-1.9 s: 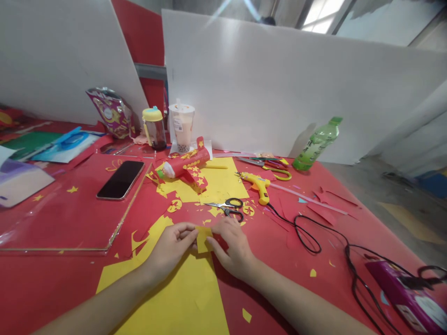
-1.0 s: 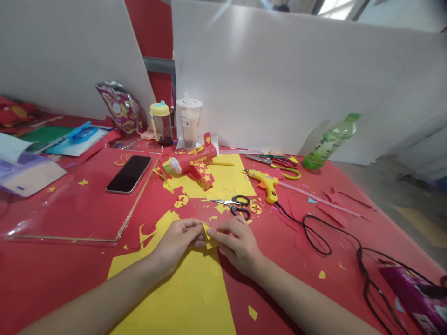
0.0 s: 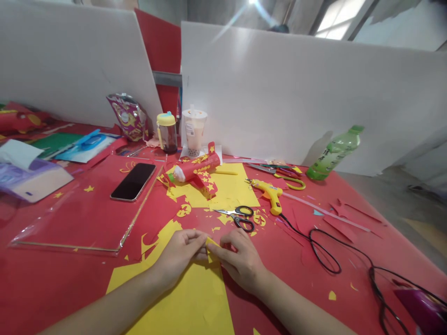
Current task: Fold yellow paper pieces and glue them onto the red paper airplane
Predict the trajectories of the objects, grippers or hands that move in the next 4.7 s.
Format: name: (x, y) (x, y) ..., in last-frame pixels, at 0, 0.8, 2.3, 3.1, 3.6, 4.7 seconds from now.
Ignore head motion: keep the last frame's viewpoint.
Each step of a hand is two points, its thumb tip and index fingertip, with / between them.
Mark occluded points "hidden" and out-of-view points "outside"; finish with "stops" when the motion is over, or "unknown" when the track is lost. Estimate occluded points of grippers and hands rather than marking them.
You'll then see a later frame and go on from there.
small yellow paper piece: (211, 248) (210, 249) (221, 204) (225, 212) (227, 213) (225, 215)
left hand: (212, 235)/(211, 247) (214, 234)/(210, 247) (220, 207)/(218, 206) (223, 207)/(222, 212) (224, 212)/(221, 212) (225, 216)/(222, 215)
right hand: (221, 249)/(208, 245) (219, 249)/(207, 246) (222, 205)/(222, 210) (225, 206)/(228, 211) (228, 207)/(230, 210) (226, 209)/(228, 213)

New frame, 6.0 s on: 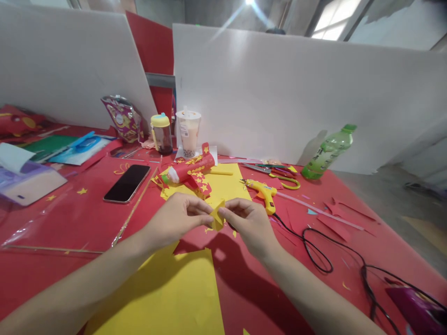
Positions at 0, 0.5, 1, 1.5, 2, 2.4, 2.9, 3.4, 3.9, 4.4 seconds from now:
small yellow paper piece: (218, 217) (216, 221) (213, 222) (213, 226) (214, 220) (210, 228) (204, 225) (208, 208) (213, 210) (213, 214)
left hand: (215, 220)/(217, 220) (216, 218)/(214, 222) (212, 219)/(210, 221) (212, 223)/(208, 225) (214, 219)/(209, 219) (212, 213)/(211, 221) (205, 209)/(198, 219) (203, 201)/(200, 213) (204, 204)/(200, 217) (206, 218)/(207, 213)
right hand: (219, 210)/(222, 212) (217, 213)/(220, 212) (215, 212)/(219, 216) (222, 205)/(222, 217) (217, 212)/(217, 220) (213, 219)/(215, 230) (211, 224)/(215, 238) (212, 216)/(213, 218) (222, 207)/(224, 214) (218, 211)/(217, 209)

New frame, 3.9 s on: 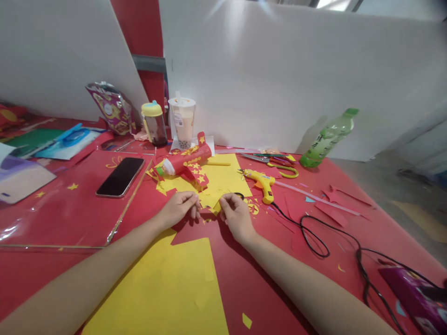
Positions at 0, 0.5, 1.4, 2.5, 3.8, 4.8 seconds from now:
left hand: (200, 195)/(197, 208) (203, 209)/(204, 204) (211, 207)/(208, 222) (207, 208)/(208, 214) (204, 202)/(199, 211) (203, 207)/(209, 202)
right hand: (219, 198)/(221, 205) (215, 202)/(214, 200) (214, 204)/(221, 215) (220, 197)/(223, 207) (207, 210)/(211, 215) (214, 206)/(217, 217)

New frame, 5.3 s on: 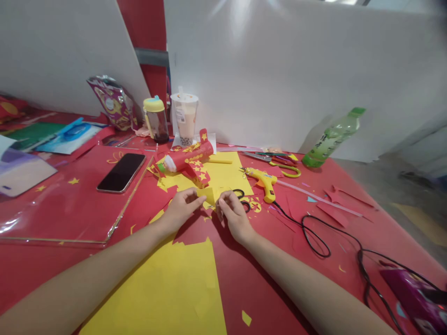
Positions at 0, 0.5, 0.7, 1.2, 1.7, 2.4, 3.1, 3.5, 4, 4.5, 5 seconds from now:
small yellow paper piece: (207, 195) (210, 204) (211, 201) (210, 246) (206, 241) (204, 242) (203, 242) (203, 242) (204, 244) (206, 244) (203, 246)
left hand: (207, 197)/(202, 204) (208, 207)/(206, 207) (209, 210)/(207, 212) (214, 269)/(215, 261) (209, 289)/(212, 263) (209, 297)/(212, 267) (211, 299)/(211, 269) (199, 277)/(207, 264) (203, 270)/(203, 257) (198, 270)/(203, 259) (199, 275)/(208, 263)
right hand: (218, 200)/(220, 205) (205, 213)/(211, 213) (211, 208)/(214, 213) (209, 233)/(209, 241) (212, 230)/(207, 238) (218, 266)/(203, 243) (219, 270)/(203, 245) (218, 270)/(203, 247) (215, 272)/(205, 251) (215, 271)/(206, 256) (218, 268)/(210, 262)

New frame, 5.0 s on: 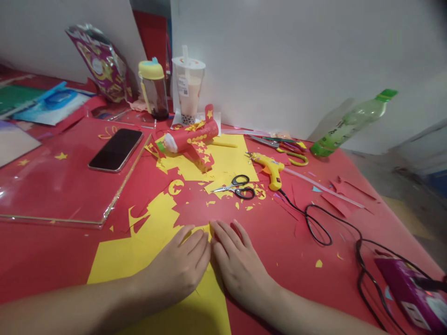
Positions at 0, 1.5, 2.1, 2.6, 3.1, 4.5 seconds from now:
right hand: (221, 252)/(211, 245) (216, 256)/(207, 246) (216, 256)/(208, 246) (220, 250)/(215, 244) (221, 251)/(214, 241) (216, 243)/(217, 224)

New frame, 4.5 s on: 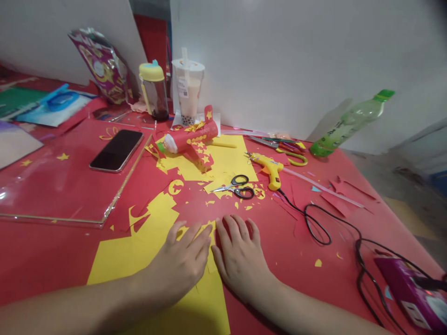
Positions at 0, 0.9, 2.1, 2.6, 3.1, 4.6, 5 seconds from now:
small yellow paper piece: (210, 230) (206, 235) (212, 221) (211, 217) (209, 216) (204, 227) (205, 226)
left hand: (203, 254)/(210, 244) (206, 257)/(208, 226) (205, 234)/(217, 217) (201, 234)/(203, 233) (202, 223)/(203, 212) (197, 227)/(199, 226) (199, 224)/(200, 224)
right hand: (216, 242)/(217, 223) (214, 233)/(211, 224) (216, 213)/(219, 212) (222, 209)/(225, 210) (221, 209)/(228, 216) (210, 224)/(207, 228) (210, 224)/(213, 231)

